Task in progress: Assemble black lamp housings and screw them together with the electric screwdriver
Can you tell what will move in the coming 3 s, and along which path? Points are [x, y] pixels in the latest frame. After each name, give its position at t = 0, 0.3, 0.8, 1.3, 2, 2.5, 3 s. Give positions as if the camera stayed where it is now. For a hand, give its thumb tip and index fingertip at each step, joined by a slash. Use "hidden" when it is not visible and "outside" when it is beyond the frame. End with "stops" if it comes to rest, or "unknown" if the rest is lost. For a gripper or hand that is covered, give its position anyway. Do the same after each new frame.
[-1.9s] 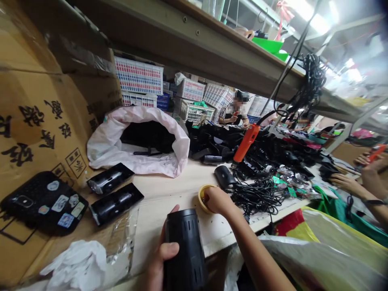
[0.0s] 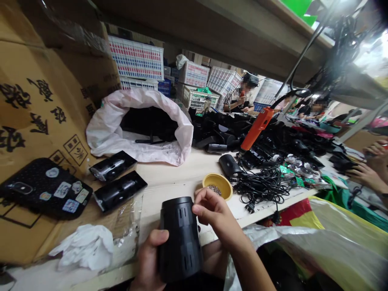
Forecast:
black cylindrical lamp housing: [180, 238] [179, 238] [178, 230] [178, 229] [171, 227] [176, 226] hidden
left hand: [169, 228]/[184, 225] [167, 230]/[184, 219] [173, 219]/[182, 215] [173, 219]/[180, 214] [167, 217]/[176, 211] [173, 217]/[176, 204] unknown
right hand: [191, 208]/[198, 205] [201, 189]/[202, 192] [208, 187]/[211, 185] [203, 207]/[206, 209] [189, 241]/[195, 218] [206, 189]/[209, 187] [212, 182]/[216, 185]

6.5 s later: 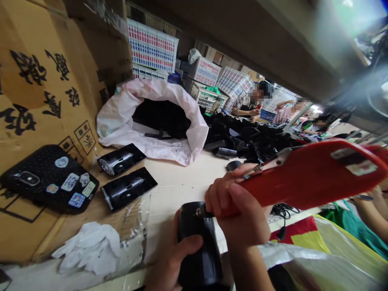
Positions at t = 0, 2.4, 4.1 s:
black cylindrical lamp housing: [199, 242] [191, 236] hidden
orange electric screwdriver: [297, 178] [316, 208] [347, 224]
left hand: [201, 234]/[194, 212] [189, 228]/[185, 241] unknown
right hand: [232, 183]/[241, 178] [253, 247]/[254, 217] [288, 213]/[288, 196]

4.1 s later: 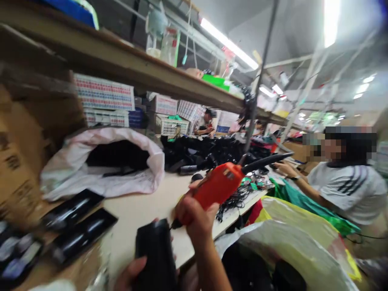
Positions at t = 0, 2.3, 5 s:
orange electric screwdriver: [209, 192] [214, 170] [218, 157]
right hand: [185, 198]/[191, 189] [205, 178]/[213, 175] outside

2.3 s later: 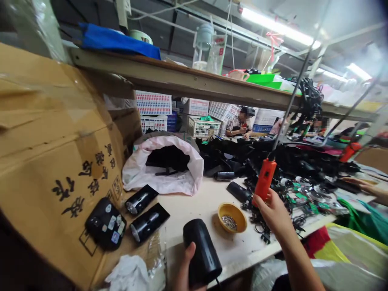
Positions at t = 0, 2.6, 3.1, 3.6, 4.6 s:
black cylindrical lamp housing: [202, 251] hidden hidden outside [202, 287]
orange electric screwdriver: [264, 181] [256, 172] stops
black U-shaped bracket: hidden [237, 278] [235, 279] [232, 281] [226, 279]
right hand: [255, 190]/[262, 187] outside unknown

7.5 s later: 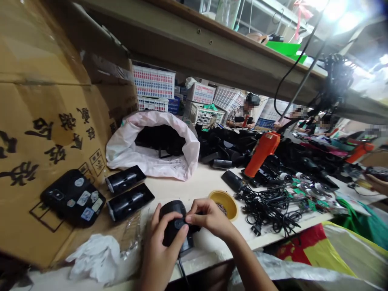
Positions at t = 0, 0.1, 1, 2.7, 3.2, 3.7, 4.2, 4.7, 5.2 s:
orange electric screwdriver: [261, 155] [261, 155] [261, 155] [261, 155] [261, 155] [243, 155] [207, 170] [202, 170] [185, 165]
black U-shaped bracket: [189, 225] [189, 224] [192, 227] hidden hidden hidden [195, 229] [195, 229] [183, 233]
left hand: [182, 223]/[178, 214] [182, 224]/[181, 220] [182, 229]/[182, 222] unknown
right hand: [182, 219]/[190, 223] [185, 216]/[190, 220] [222, 204]/[221, 205] unknown

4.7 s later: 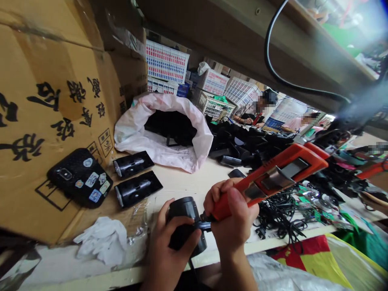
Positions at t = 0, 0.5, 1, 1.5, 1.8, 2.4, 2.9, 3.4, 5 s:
black cylindrical lamp housing: [185, 227] [187, 225] [189, 222] [191, 220] [192, 218] [185, 225] [187, 224] [187, 225] [186, 217]
orange electric screwdriver: [268, 180] [249, 171] [284, 186] [387, 138] [387, 138] [387, 138] [387, 138] [387, 138] [303, 154]
black U-shaped bracket: [204, 226] [191, 228] [186, 225] [179, 221] [174, 218] [179, 220] [181, 221] [178, 223] [179, 218]
right hand: [229, 186]/[226, 194] [211, 194]/[210, 201] [259, 185]/[242, 187] [198, 261]/[222, 187] [187, 262]/[212, 180] [222, 199]/[223, 202] [220, 203]/[222, 200] [204, 216]/[204, 219] [259, 155]/[274, 156]

